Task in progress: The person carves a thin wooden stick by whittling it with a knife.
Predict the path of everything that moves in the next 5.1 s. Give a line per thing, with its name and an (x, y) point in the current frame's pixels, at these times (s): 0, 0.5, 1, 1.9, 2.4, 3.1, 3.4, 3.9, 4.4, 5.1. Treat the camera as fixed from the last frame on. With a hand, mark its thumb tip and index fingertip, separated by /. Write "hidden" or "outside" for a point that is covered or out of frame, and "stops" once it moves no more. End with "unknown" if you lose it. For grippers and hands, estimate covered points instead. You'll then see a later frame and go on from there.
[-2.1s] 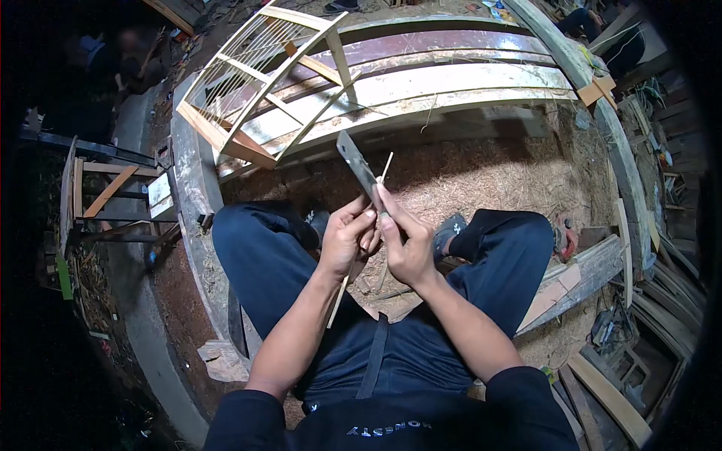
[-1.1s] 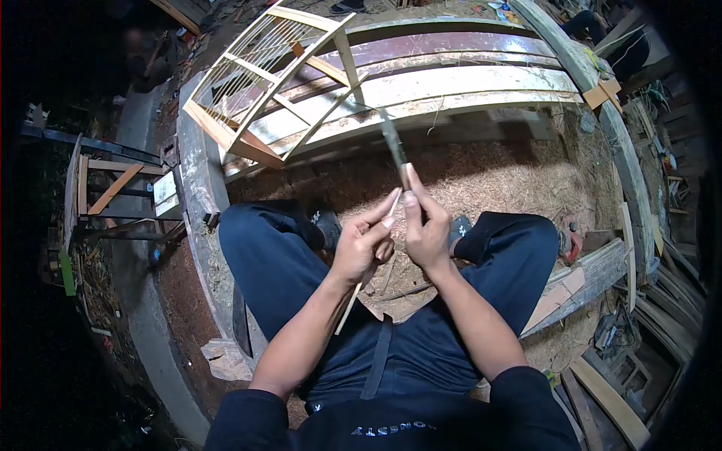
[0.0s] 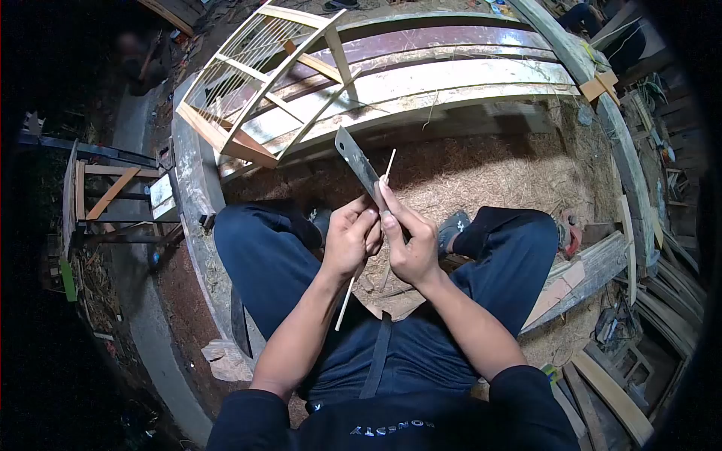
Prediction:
thin wooden stick: (365, 240) (369, 251) (369, 249) (366, 246) (368, 249) (366, 249) (366, 250) (381, 245) (387, 246) (388, 234)
broad-bladed metal knife: (376, 189) (401, 175) (396, 177) (387, 183) (391, 180) (382, 189) (408, 165) (459, 172) (466, 171) (449, 177)
left hand: (375, 208)/(390, 202) (384, 215)/(398, 199) (388, 217)/(397, 202) (376, 210)/(390, 203) (378, 213)/(392, 201) (377, 214)/(393, 206) (380, 219)/(394, 195) (393, 226)/(413, 205) (401, 231)/(414, 208) (397, 230)/(406, 202)
right hand: (389, 219)/(384, 188) (406, 196)/(406, 165) (399, 200)/(397, 168) (402, 204)/(404, 170) (396, 210)/(394, 177) (396, 212)/(393, 180) (413, 193)/(415, 164) (440, 170)/(444, 146) (445, 175)/(449, 147) (442, 185)/(445, 150)

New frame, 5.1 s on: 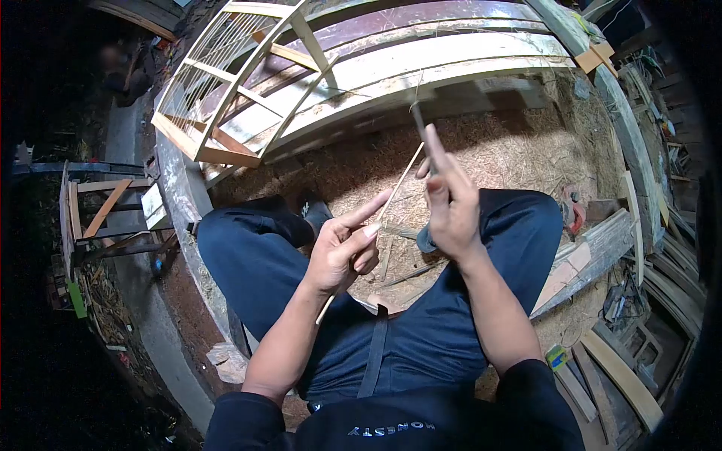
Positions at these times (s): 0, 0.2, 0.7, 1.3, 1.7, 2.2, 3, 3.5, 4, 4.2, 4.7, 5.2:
thin wooden stick: (369, 232) (357, 226) (351, 224) (350, 224) (353, 225) (357, 226) (354, 217) (358, 220) (356, 218) (357, 218) (364, 224) (362, 229)
broad-bladed metal knife: (432, 165) (375, 189) (369, 187) (364, 191) (376, 165) (377, 160) (360, 175) (422, 165) (410, 171) (407, 168) (385, 166) (388, 165)
left hand: (377, 228)/(387, 195) (363, 218)/(372, 190) (356, 211)/(368, 191) (353, 207)/(366, 195) (357, 207)/(367, 183) (366, 207)/(372, 182) (359, 197)/(371, 178) (368, 206)/(373, 176) (365, 200)/(365, 173) (363, 200)/(365, 172) (370, 201)/(375, 178) (372, 210)/(378, 187)
right hand: (423, 175)/(425, 134) (380, 214)/(378, 175) (376, 208)/(374, 172) (375, 209)/(371, 178) (385, 190)/(382, 159) (383, 188)/(382, 157) (371, 201)/(369, 170) (431, 148)/(414, 171) (418, 157)/(394, 158) (424, 159)/(399, 164) (390, 191)/(385, 162) (386, 188)/(385, 160)

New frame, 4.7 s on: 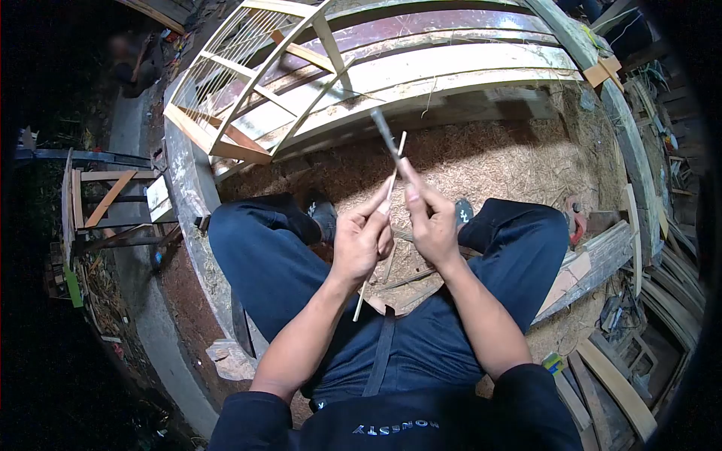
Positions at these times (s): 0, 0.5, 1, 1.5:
broad-bladed metal knife: (403, 170) (406, 169) (392, 180) (385, 189)
right hand: (407, 194)/(403, 166) (404, 192)/(403, 164) (405, 196)/(401, 166) (399, 207)/(395, 175)

